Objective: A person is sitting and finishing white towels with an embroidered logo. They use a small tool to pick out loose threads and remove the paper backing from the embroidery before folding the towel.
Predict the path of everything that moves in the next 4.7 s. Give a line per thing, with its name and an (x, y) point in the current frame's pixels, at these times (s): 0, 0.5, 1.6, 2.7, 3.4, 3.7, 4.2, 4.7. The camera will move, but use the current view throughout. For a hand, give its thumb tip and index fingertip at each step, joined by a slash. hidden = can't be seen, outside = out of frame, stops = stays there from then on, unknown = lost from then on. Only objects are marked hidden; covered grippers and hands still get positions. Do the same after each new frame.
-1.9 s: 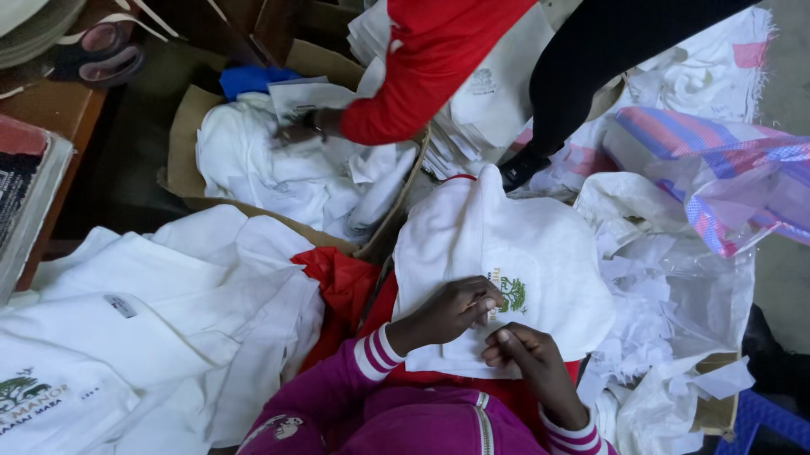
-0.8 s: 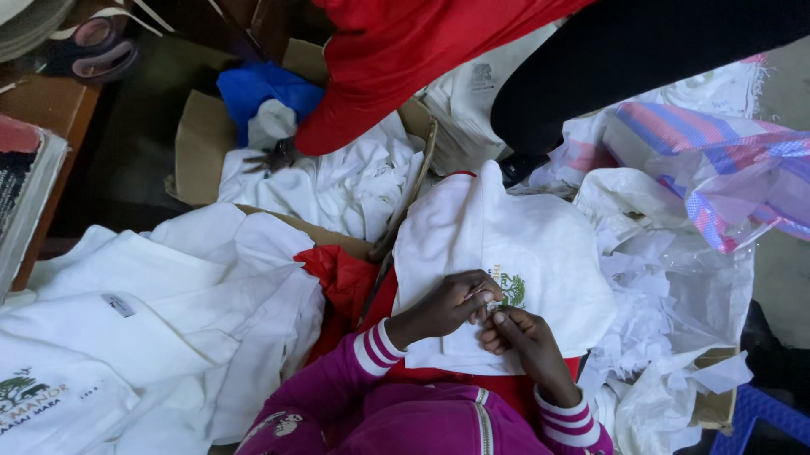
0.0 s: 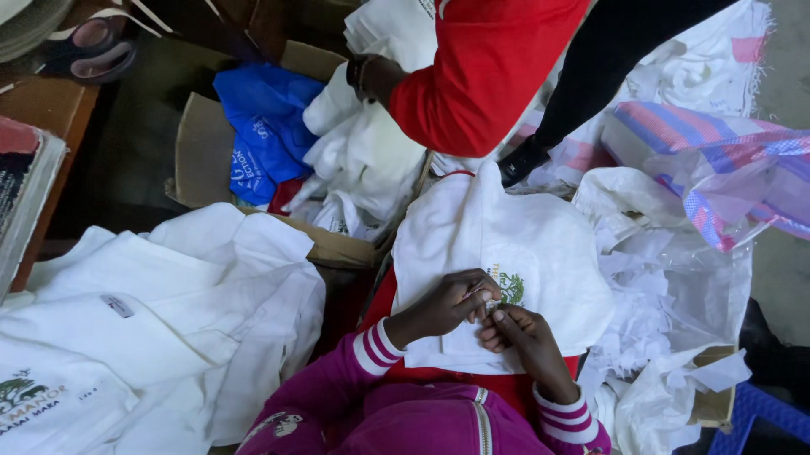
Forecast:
small thread snips: (478, 292) hidden (275, 228) hidden (433, 205) (432, 209) (603, 367) (470, 292)
white towel with embroidered tree logo: hidden (348, 162) (315, 126) (549, 165) (519, 168) (460, 173) (522, 241) (507, 269)
left hand: (493, 298)/(500, 306) (477, 286)/(489, 289) (301, 209)/(302, 202) (399, 179)/(394, 212) (466, 220)/(465, 200) (430, 223)/(431, 212) (598, 358)/(590, 359) (490, 304)/(495, 284)
right hand: (498, 321)/(482, 326) (497, 321)/(485, 329) (486, 322)/(484, 304) (641, 195)/(605, 157) (528, 272)/(549, 248) (510, 279)/(528, 236) (546, 283)/(510, 273) (511, 344)/(510, 304)

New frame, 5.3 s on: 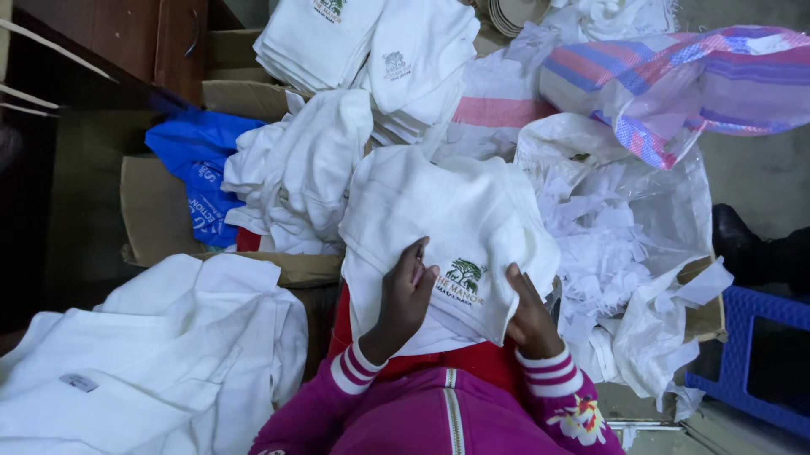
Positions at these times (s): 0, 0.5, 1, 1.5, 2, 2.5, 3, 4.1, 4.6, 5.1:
small thread snips: (416, 268) (426, 303) (424, 272) (394, 281) (414, 266) (414, 285) (422, 269) (406, 259) stops
left hand: (434, 275)/(428, 249) (434, 307)/(444, 287) (428, 286)/(420, 257) (429, 288)/(400, 255) (431, 271)/(423, 275) (428, 290)/(420, 303) (422, 277)/(422, 277) (407, 274)/(411, 257) (405, 276)/(412, 258) (401, 280)/(411, 260)
right hand: (503, 263)/(486, 245) (440, 294)/(444, 269) (448, 277)/(461, 246) (449, 294)/(456, 265) (444, 296)/(453, 268) (465, 283)/(524, 251) (417, 278)/(415, 264) (433, 261)/(427, 272) (425, 267)/(423, 279) (427, 265)/(424, 278)

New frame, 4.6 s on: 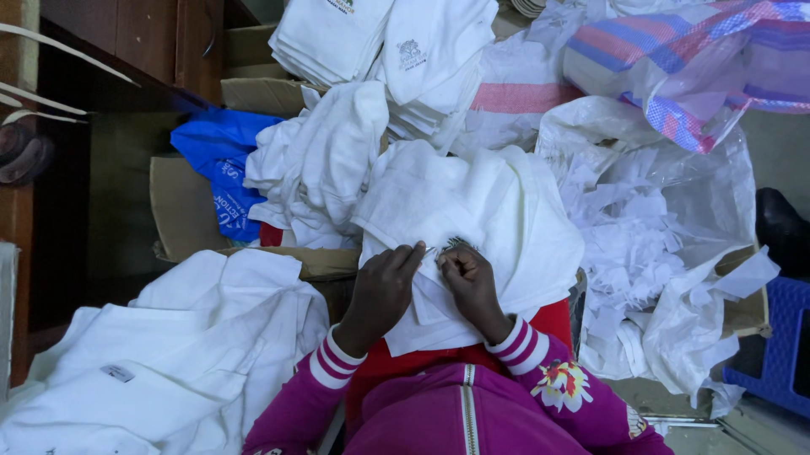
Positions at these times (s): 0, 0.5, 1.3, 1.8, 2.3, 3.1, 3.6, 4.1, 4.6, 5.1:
small thread snips: (421, 254) (424, 253) (423, 259) (424, 261) (424, 259) (421, 263) (468, 275) (470, 275) (468, 274) (461, 276)
left hand: (421, 273)/(428, 254) (417, 276)/(427, 257) (418, 274)/(427, 266) (420, 274)/(427, 266) (421, 274)/(429, 262) (417, 277)/(423, 260) (460, 288)/(472, 275) (465, 289)/(473, 279) (462, 287)/(468, 274) (458, 289)/(466, 277)
right hand: (442, 263)/(440, 275) (443, 261)/(441, 274) (446, 259)/(443, 271) (444, 262)/(442, 273) (444, 261)/(442, 273) (478, 253)/(481, 256) (514, 262)/(514, 264) (518, 264)/(517, 269) (486, 285)/(484, 284) (486, 294)/(483, 292)

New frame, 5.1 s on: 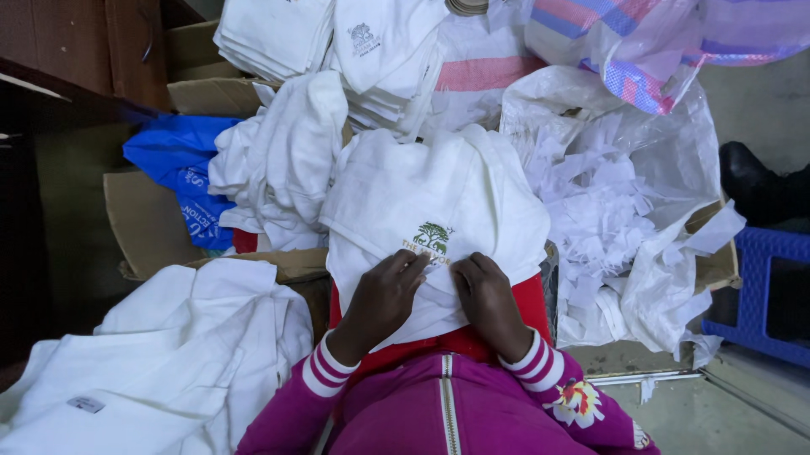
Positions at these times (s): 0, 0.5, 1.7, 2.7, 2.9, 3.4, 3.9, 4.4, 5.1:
small thread snips: (427, 268) (428, 265) (420, 252) (432, 249) (432, 249) (435, 249) (436, 248) (431, 241) (432, 233)
left hand: (424, 282)/(432, 269) (426, 283)/(434, 274) (437, 275)/(421, 230) (437, 259)/(443, 242) (438, 260)/(443, 243) (439, 260)/(444, 243) (440, 259)/(447, 242) (435, 252)/(442, 237) (435, 247)/(441, 234)
right hand: (456, 282)/(453, 280) (457, 270)/(454, 274) (469, 252)/(477, 220) (467, 243)/(470, 216) (469, 243)/(472, 216) (468, 243)/(471, 217) (470, 243)/(473, 216) (467, 250)/(474, 220) (470, 252)/(472, 223)

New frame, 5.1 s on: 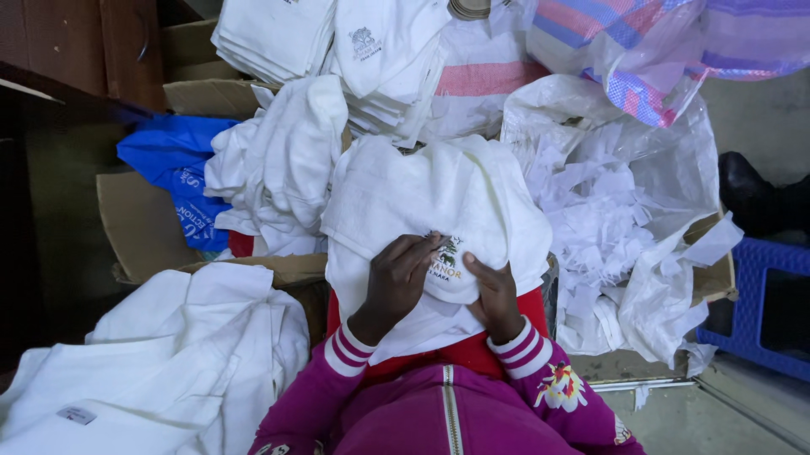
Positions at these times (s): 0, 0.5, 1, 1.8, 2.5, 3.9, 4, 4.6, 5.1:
small thread snips: (434, 244) (424, 251) (415, 242) (417, 237) (419, 234) (421, 260) (423, 260) (424, 261) (419, 254)
left hand: (438, 258)/(444, 244) (424, 265)/(428, 246) (410, 254)/(418, 236) (408, 249)/(418, 240) (411, 245)/(419, 233) (418, 271)/(427, 264) (418, 271)/(427, 259) stops
right hand: (472, 261)/(475, 231) (481, 260)/(455, 240) (486, 260)/(454, 243) (486, 260)/(453, 244) (481, 262)/(451, 243) (481, 260)/(460, 245) stops

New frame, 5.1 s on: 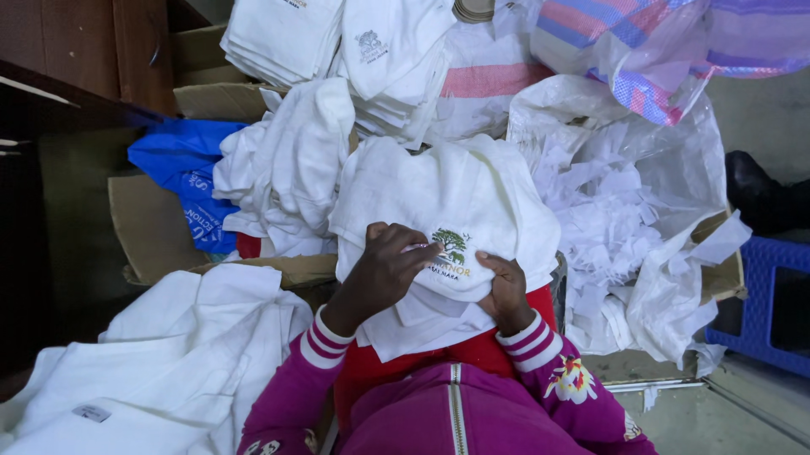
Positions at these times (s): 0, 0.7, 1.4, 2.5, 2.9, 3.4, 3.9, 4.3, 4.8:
small thread snips: (429, 252) (429, 237) (434, 240) (421, 245) (424, 241) (413, 238) (430, 289) (443, 327) (413, 283)
left hand: (430, 269)/(442, 254) (431, 260)/(438, 256) (431, 254)/(435, 261) (423, 259)/(421, 246) (426, 254)/(424, 244) (416, 257)/(414, 236) (375, 250)/(359, 212) (440, 324)/(458, 305) (415, 303)/(407, 273)
right hand: (477, 268)/(473, 244) (478, 265)/(473, 240) (479, 264)/(477, 238) (487, 272)/(459, 239) (486, 274)/(456, 241) (490, 271)/(464, 241) (475, 288)/(463, 254) (455, 277)/(452, 258) (450, 288)/(453, 267)

